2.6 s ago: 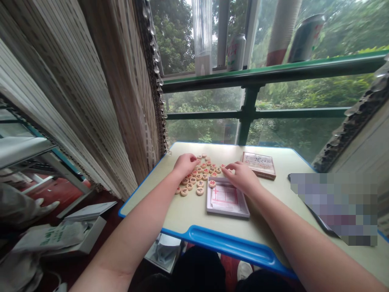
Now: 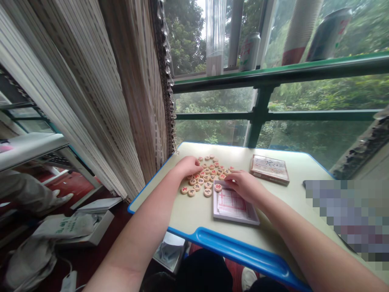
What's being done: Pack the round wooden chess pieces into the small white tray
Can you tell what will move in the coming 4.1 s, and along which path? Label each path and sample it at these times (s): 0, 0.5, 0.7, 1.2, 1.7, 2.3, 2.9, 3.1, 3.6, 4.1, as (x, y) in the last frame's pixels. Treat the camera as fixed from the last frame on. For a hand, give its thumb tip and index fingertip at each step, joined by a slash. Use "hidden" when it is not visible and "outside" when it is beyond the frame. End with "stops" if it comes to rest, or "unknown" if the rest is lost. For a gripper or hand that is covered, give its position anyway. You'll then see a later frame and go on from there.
left hand: (202, 170)/(198, 170) (193, 165)/(192, 165) (193, 169)/(195, 168) (190, 171)/(194, 167) (197, 164)/(194, 166) (203, 159)/(197, 159) (203, 157)/(196, 157) (201, 156)/(194, 157) (200, 152)/(197, 156) (198, 158)/(199, 159)
right hand: (227, 180)/(224, 183) (228, 181)/(224, 183) (229, 181)/(223, 182) (228, 178)/(224, 180) (220, 161)/(219, 164) (213, 159)/(211, 159) (213, 157)/(210, 156) (217, 157)/(216, 157) (218, 159)/(222, 161) (220, 163)/(219, 163)

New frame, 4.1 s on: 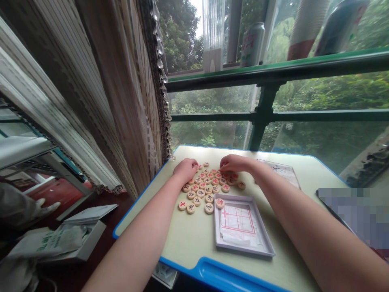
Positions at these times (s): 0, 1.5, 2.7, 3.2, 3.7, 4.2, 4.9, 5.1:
small white square tray: (241, 224) (241, 224) (241, 224) (241, 224) (241, 224) (241, 224) (233, 224) (232, 224)
round wooden chess piece with red character: (220, 203) (220, 203) (220, 203) (220, 203) (220, 203) (221, 205) (219, 202) (215, 190)
round wooden chess piece with red character: hidden hidden hidden hidden (210, 169) (231, 167) (233, 201) (232, 204)
left hand: (196, 165)/(198, 166) (196, 163)/(199, 162) (196, 166)/(201, 162) (197, 165)/(199, 166) (200, 163)/(200, 162) (222, 207)/(217, 201) (221, 207)/(220, 203) (221, 198)/(221, 192)
right hand: (221, 170)/(221, 170) (219, 175)/(215, 172) (220, 176)/(215, 172) (218, 175)/(214, 173) (213, 172)/(214, 170) (229, 168)/(230, 165) (235, 201)/(232, 200) (233, 202)/(232, 202)

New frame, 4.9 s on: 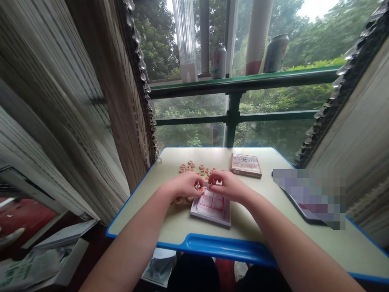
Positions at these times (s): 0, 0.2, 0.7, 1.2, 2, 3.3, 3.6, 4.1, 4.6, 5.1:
small white square tray: (212, 205) (212, 206) (218, 203) (218, 205) (213, 203) (220, 205) (221, 205) (220, 204) stops
round wooden chess piece with red character: (201, 191) (198, 182) (203, 180) (203, 182) hidden (203, 189) stops
left hand: (202, 193)/(202, 190) (202, 186)/(202, 182) (202, 183)/(202, 181) (203, 185)/(204, 185) (198, 177)/(199, 176) (204, 191)/(204, 187) (205, 192)/(203, 187) stops
right hand: (212, 186)/(209, 185) (211, 188)/(210, 187) (211, 187)/(208, 187) (208, 193)/(205, 191) (201, 193)/(200, 194) (220, 181)/(214, 179) (218, 183)/(212, 182) (213, 183)/(209, 182) (218, 176)/(220, 181) (221, 178)/(221, 176)

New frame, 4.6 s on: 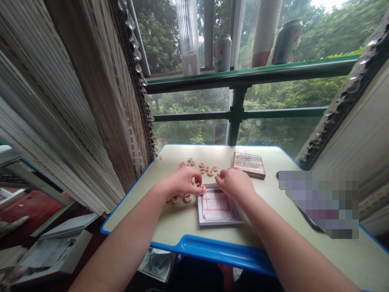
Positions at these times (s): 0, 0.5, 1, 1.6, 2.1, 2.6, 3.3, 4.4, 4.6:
round wooden chess piece with red character: hidden hidden hidden hidden hidden (209, 209) (204, 203) (202, 200) (201, 197)
left hand: (204, 192)/(200, 186) (203, 190)/(199, 186) (199, 183)/(199, 183) (200, 187)/(198, 185) (201, 188)/(199, 186) (200, 187)/(197, 186) (196, 186)/(199, 188) (199, 186)/(200, 187) (201, 187)/(201, 186)
right hand: (218, 175)/(221, 181) (222, 178)/(222, 175) (213, 197)/(208, 198) (210, 209)/(210, 208) (214, 205)/(211, 202) (213, 213)/(206, 208) (205, 204)/(209, 201) (203, 199)/(206, 199) (204, 198)/(206, 197)

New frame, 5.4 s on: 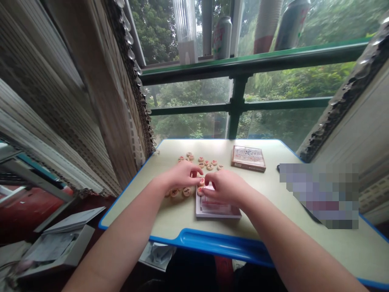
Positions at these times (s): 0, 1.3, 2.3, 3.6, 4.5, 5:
left hand: (201, 181)/(203, 179) (183, 161)/(191, 157) (181, 162)/(185, 161) (179, 166)/(186, 161) (189, 167)/(189, 166) (193, 166)/(197, 164)
right hand: (203, 187)/(206, 185) (214, 158)/(209, 164) (212, 161)/(208, 162) (212, 161)/(209, 165) (211, 162)/(209, 167) (214, 159)/(207, 165)

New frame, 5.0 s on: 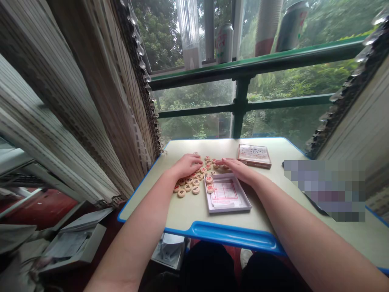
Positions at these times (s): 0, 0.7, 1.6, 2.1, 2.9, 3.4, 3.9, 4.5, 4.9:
left hand: (200, 166)/(204, 163) (190, 155)/(193, 154) (200, 163)/(206, 163) (191, 148)/(192, 145) (190, 148)/(192, 147) (193, 149)/(195, 149) (200, 155)/(200, 156) (197, 172)/(205, 170) (193, 168)/(201, 167)
right hand: (220, 158)/(213, 164) (220, 161)/(215, 164) (220, 155)/(212, 160) (214, 165)/(209, 170) (214, 168)/(211, 170) stops

